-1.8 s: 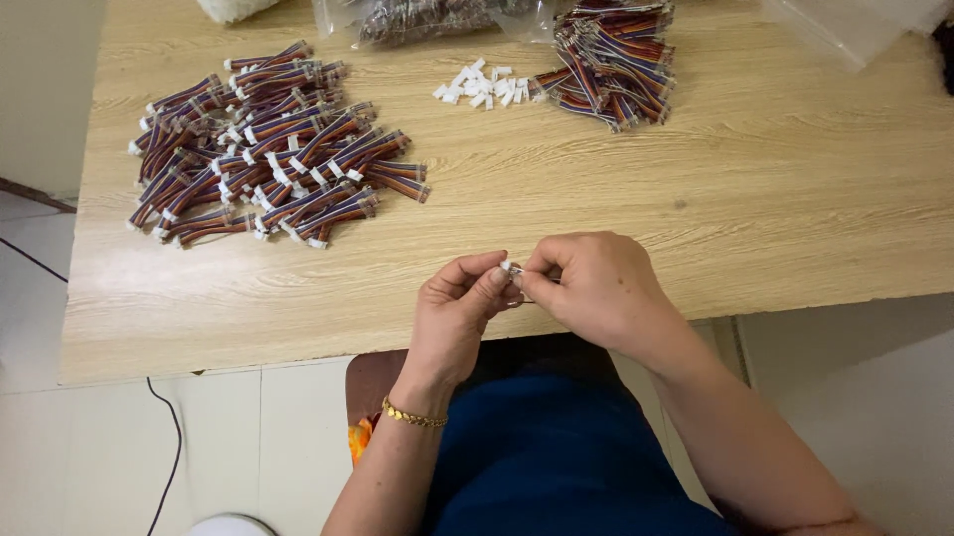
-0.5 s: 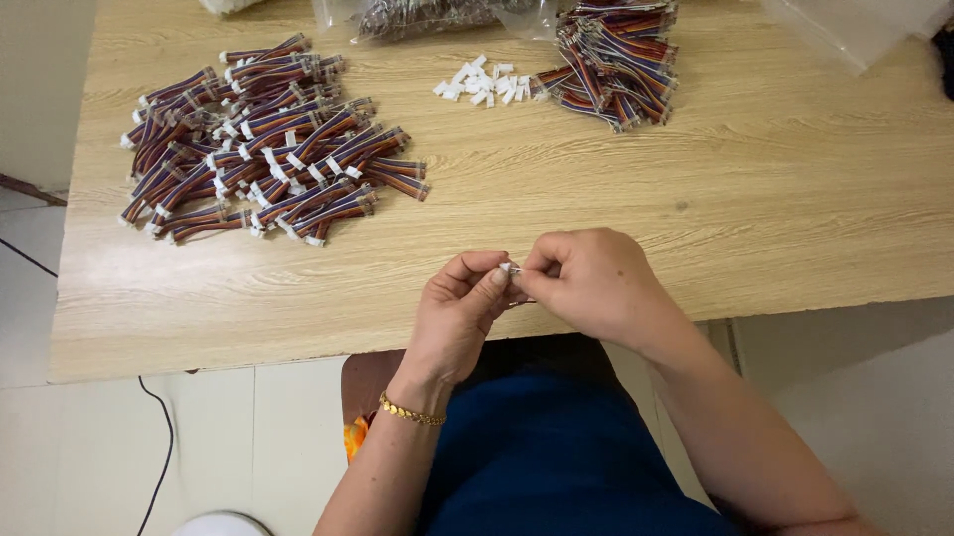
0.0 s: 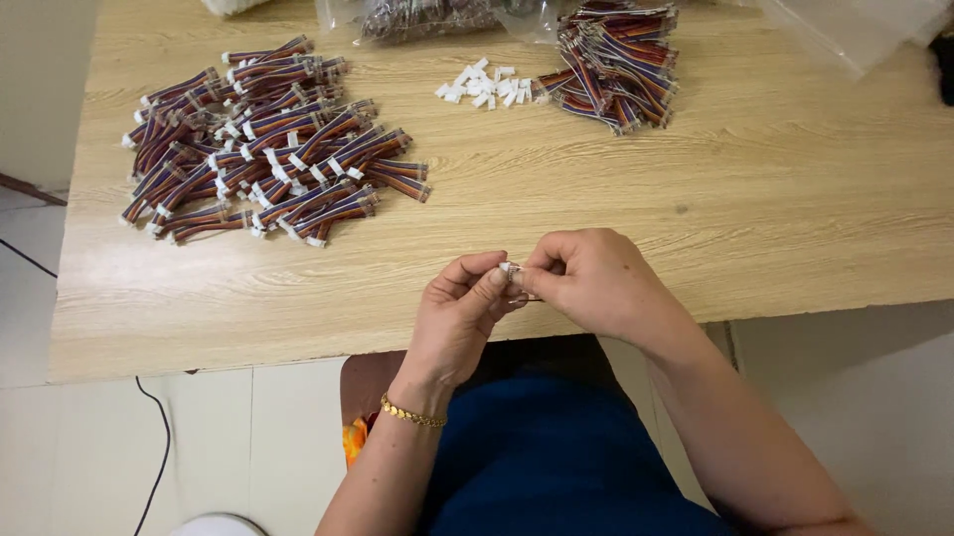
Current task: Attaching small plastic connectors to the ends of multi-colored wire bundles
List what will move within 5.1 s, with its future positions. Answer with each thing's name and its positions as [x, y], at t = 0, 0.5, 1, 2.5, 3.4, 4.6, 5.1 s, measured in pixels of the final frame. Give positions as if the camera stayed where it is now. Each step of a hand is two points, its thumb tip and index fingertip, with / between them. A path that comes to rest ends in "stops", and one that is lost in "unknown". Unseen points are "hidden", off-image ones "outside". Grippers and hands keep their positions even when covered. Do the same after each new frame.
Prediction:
right hand: [528, 280]/[532, 284] [528, 279]/[533, 283] [522, 273]/[538, 281] [514, 269]/[521, 285] [509, 278]/[513, 249] [518, 274]/[523, 282] [519, 271]/[519, 279]

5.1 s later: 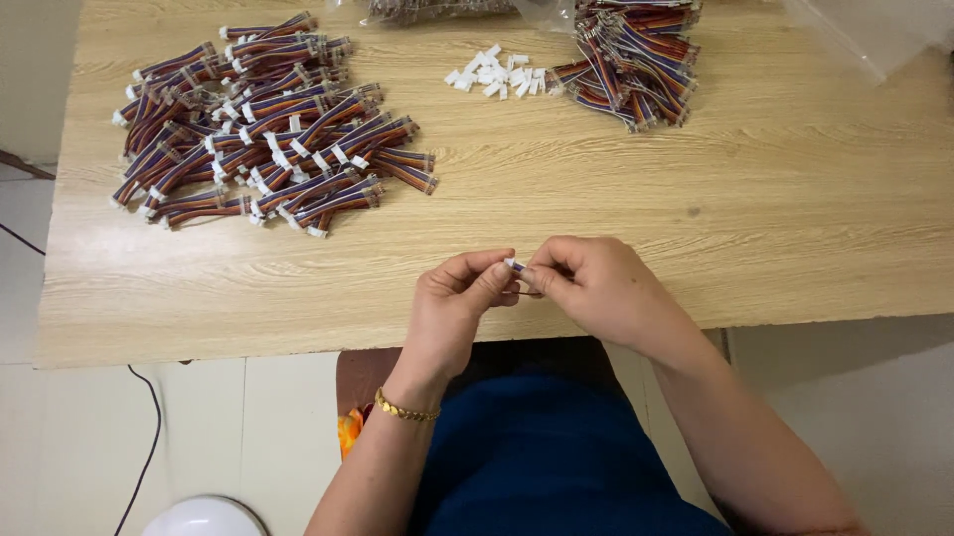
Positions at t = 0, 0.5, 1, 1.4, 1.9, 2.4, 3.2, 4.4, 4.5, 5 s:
multi-colored wire bundle: [560, 281] [558, 280] [558, 282] [557, 247] [544, 210] [547, 217] [550, 220] [531, 198] [531, 193] [534, 164]
small white plastic connector: [510, 264] [505, 267] [510, 273] [504, 233] [481, 209] [490, 220] [491, 223] [481, 210] [482, 207] [475, 194]
left hand: [504, 267]/[509, 254] [500, 270]/[506, 261] [506, 276]/[512, 263] [498, 235]/[507, 226] [469, 209]/[483, 200] [477, 222]/[492, 210] [482, 226]/[494, 213] [478, 212]/[483, 203] [479, 212]/[483, 201] [470, 197]/[472, 186]
right hand: [531, 274]/[531, 282] [530, 276]/[534, 285] [519, 278]/[537, 291] [531, 240]/[532, 265] [516, 235]/[518, 224] [501, 239]/[509, 241] [518, 232]/[524, 240] [495, 211]/[505, 217] [494, 207]/[505, 211] [516, 209]/[518, 200]

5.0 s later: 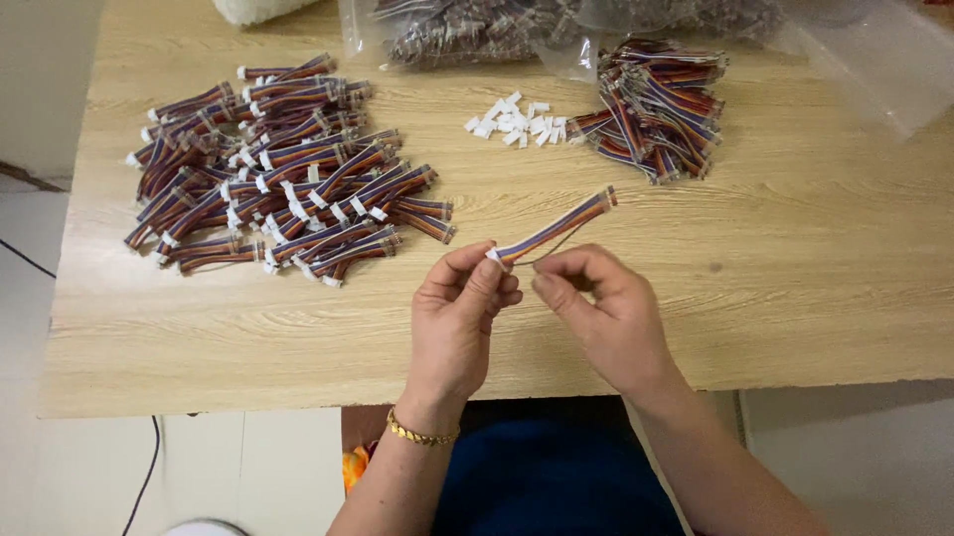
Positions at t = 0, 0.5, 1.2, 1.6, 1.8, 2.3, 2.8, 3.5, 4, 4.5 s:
multi-colored wire bundle: [558, 231] [568, 252] [589, 263] [570, 249] [561, 252] [538, 253] [312, 190] [345, 201] stops
small white plastic connector: [496, 259] [497, 281] [506, 283] [501, 269] [497, 270] [479, 262] [289, 194] [318, 238] stops
left hand: [490, 262]/[492, 249] [492, 290]/[497, 274] [502, 293]/[504, 276] [493, 276]/[501, 263] [491, 274]/[499, 263] [474, 265]/[482, 254] [287, 207]/[287, 199] [461, 304]/[459, 280] [450, 311]/[449, 290] [462, 323]/[460, 299]
right hand: [540, 282]/[542, 272] [527, 289]/[524, 300] [539, 300]/[539, 327] [552, 270]/[540, 271] [599, 227]/[585, 234] [584, 231]/[566, 242] [645, 181]/[652, 171] [695, 170]/[695, 147] [706, 108]/[715, 111] [713, 131]/[728, 119]

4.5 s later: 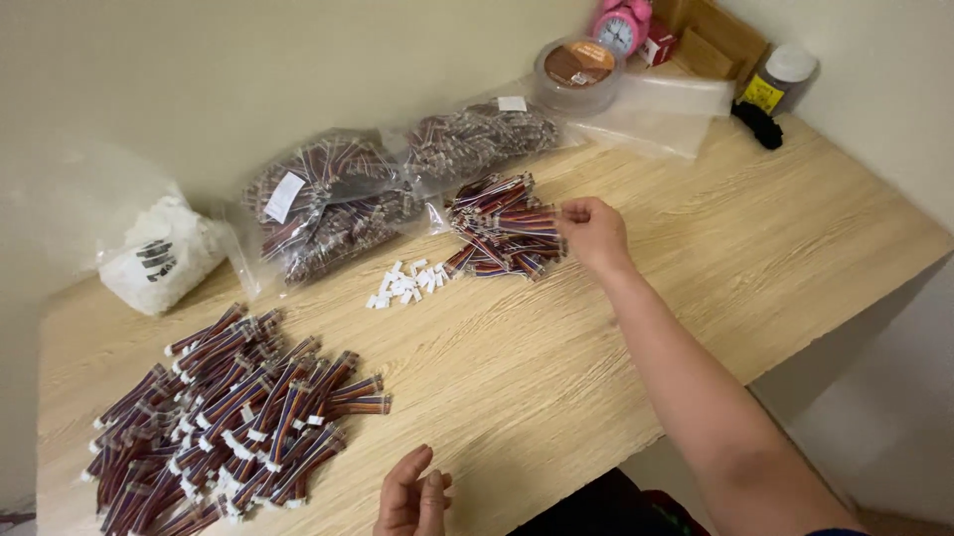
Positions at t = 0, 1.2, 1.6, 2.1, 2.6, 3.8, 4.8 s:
multi-colored wire bundle: [526, 217] [499, 419] [500, 417] [502, 410] [500, 434] [506, 407] [510, 410]
left hand: [435, 478]/[425, 455] [495, 432]/[507, 434] [493, 431]/[506, 439] [476, 453]/[488, 459] [493, 453]/[492, 455] [475, 423]/[468, 400] [475, 419]/[472, 403]
right hand: [556, 222]/[562, 209] [498, 402]/[493, 398] [500, 395]/[495, 394] [516, 383]/[510, 380] [502, 436]/[505, 429] [477, 418]/[477, 420] [481, 415]/[482, 426]

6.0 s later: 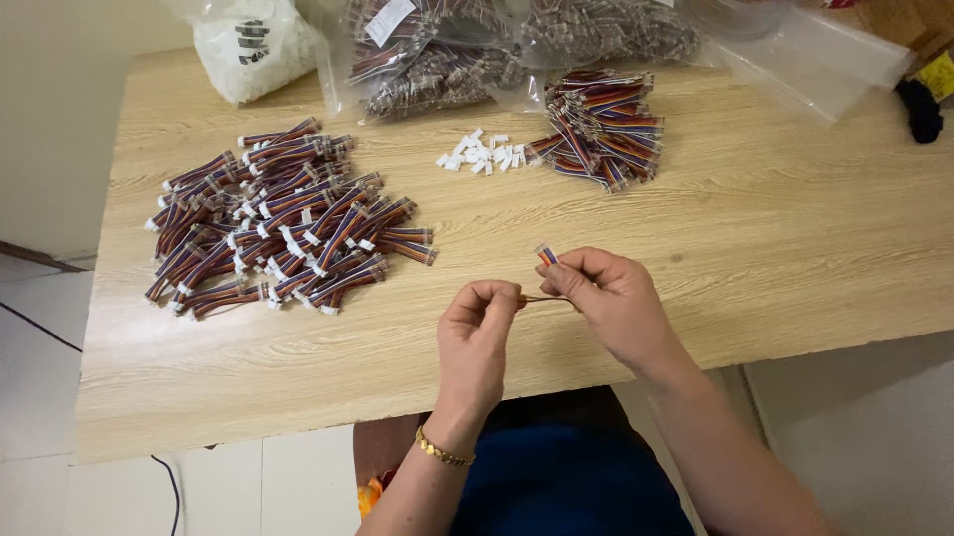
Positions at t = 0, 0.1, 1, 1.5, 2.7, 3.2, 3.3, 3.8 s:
multi-colored wire bundle: [571, 287] [568, 291] [545, 278] [554, 253] [556, 325] [561, 327] [561, 327] [559, 336]
small white plastic connector: hidden hidden [439, 147] [454, 171] [507, 296] [519, 306] [520, 306] [518, 314]
left hand: [512, 286]/[515, 289] [507, 289]/[509, 282] [503, 237]/[502, 231] [449, 187]/[449, 171] [495, 295]/[506, 289] [505, 298]/[523, 291] [505, 300]/[525, 295] [514, 310]/[521, 308]
right hand: [548, 266]/[539, 278] [544, 270]/[537, 282] [521, 267]/[519, 279] [531, 241]/[531, 255] [527, 313]/[529, 328] [534, 319]/[533, 330] [535, 318]/[533, 330] [531, 326]/[527, 334]

